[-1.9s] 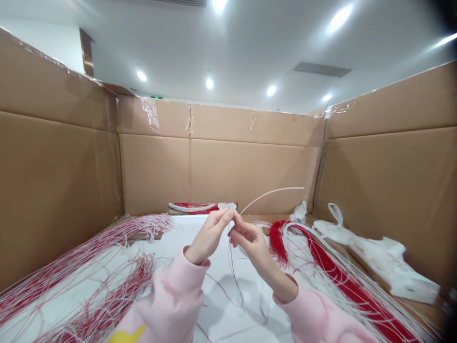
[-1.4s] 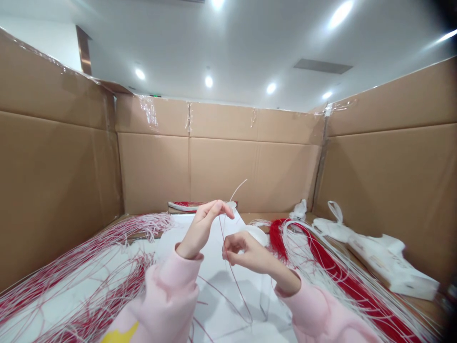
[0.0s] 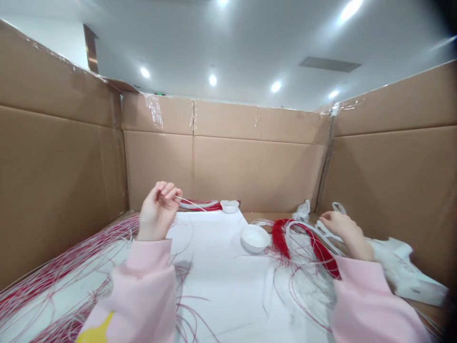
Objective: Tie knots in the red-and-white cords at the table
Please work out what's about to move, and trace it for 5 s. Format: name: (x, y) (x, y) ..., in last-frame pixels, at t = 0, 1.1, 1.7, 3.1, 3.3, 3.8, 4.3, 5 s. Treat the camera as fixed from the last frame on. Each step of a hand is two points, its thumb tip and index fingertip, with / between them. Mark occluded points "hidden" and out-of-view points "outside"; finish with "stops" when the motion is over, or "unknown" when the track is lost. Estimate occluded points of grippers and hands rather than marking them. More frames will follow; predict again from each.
red-and-white cord: (191, 203) (247, 209) (255, 225) (238, 233) (235, 223) (231, 226) (224, 225) (239, 240)
left hand: (165, 184)/(163, 191) (216, 194)/(218, 209) (256, 220)/(268, 227) (233, 212)/(230, 229) (236, 213)/(234, 228) (231, 208)/(232, 224) (224, 201)/(228, 215) (243, 214)/(254, 221)
right hand: (319, 215)/(318, 217) (268, 230)/(266, 244) (255, 234)/(265, 255) (263, 231)/(270, 247) (266, 237)/(273, 254) (272, 265)/(278, 277) (276, 266)/(280, 274) (245, 256)/(231, 249)

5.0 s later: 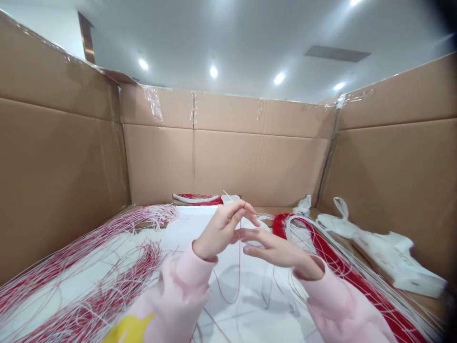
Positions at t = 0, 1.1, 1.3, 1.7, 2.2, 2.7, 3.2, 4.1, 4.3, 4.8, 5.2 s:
thin red cord: hidden hidden hidden (209, 277) (201, 263) (176, 251) (176, 247) (176, 250) stops
right hand: (246, 249)/(232, 243) (288, 212)/(287, 221) (266, 221)/(267, 231) (201, 294)/(201, 301) (189, 337)/(193, 333) (214, 256)/(206, 256) (249, 232)/(249, 230) (239, 254)/(238, 257) (237, 265)/(236, 267) (242, 261)/(240, 262) (240, 264)/(239, 264)

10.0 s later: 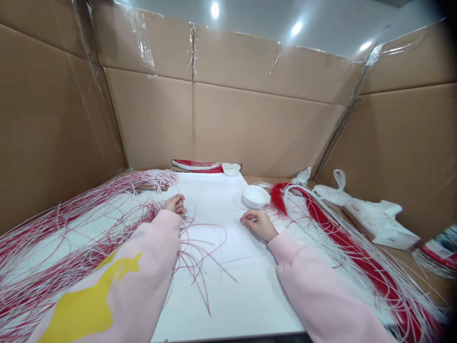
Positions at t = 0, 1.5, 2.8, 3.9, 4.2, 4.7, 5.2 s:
right hand: (244, 221)/(241, 221) (244, 219)/(242, 220) (252, 195)/(250, 196) (243, 214)/(243, 216) (242, 219)/(242, 220) (242, 217)/(240, 219) (249, 196)/(250, 194)

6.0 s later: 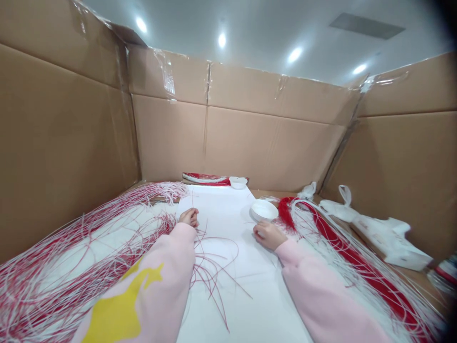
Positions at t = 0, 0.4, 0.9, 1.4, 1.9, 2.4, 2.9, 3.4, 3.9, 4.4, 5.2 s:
thin red cord: (197, 223) (197, 223) (197, 223) (197, 223) (196, 222) (197, 223) (199, 222) (220, 229) (220, 225) (264, 236) (256, 255)
left hand: (198, 208)/(197, 212) (198, 209)/(196, 212) (197, 209)/(196, 212) (198, 208)/(196, 212) (198, 208)/(197, 212) (199, 208)/(197, 212) (201, 206)/(200, 212) (229, 220)/(225, 230) (150, 190)/(151, 195) (234, 227)/(235, 225) (256, 254)/(253, 255)
right hand: (257, 230)/(254, 232) (255, 235)/(251, 238) (259, 211)/(258, 209) (256, 212)/(256, 209) (256, 208)/(257, 206) (255, 237)/(251, 237) (264, 197)/(259, 197) (227, 209)/(224, 219) (280, 218)/(276, 226) (274, 237)/(273, 248) (258, 253)/(257, 265)

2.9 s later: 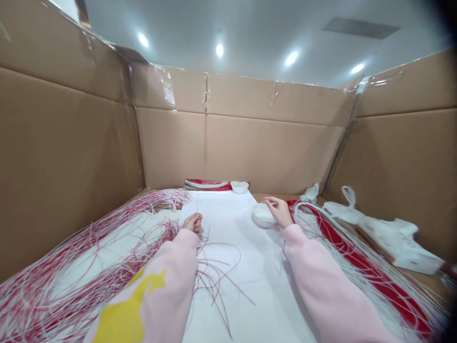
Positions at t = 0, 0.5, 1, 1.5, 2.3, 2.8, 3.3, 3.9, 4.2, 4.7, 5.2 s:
thin red cord: (201, 228) (220, 234) (220, 230) (264, 241) (256, 260) (255, 254) (254, 252) (255, 255) (253, 258) (263, 271) (265, 271)
left hand: (203, 212)/(201, 218) (229, 225)/(226, 235) (153, 198)/(154, 202) (234, 232)/(235, 230) (256, 259)/(253, 260) (252, 255)/(248, 255) (249, 253)/(245, 253) (249, 253)/(248, 255) (252, 257)/(251, 260) (242, 254)/(243, 246) (255, 246)/(246, 245)
right hand: (263, 201)/(259, 201) (227, 214)/(224, 225) (279, 222)/(275, 231) (273, 241)/(273, 253) (258, 258)/(258, 270) (262, 256)/(261, 268) (262, 256)/(262, 268) (262, 257)/(263, 269) (256, 259)/(257, 262) (265, 246)/(269, 252) (265, 243)/(269, 246)

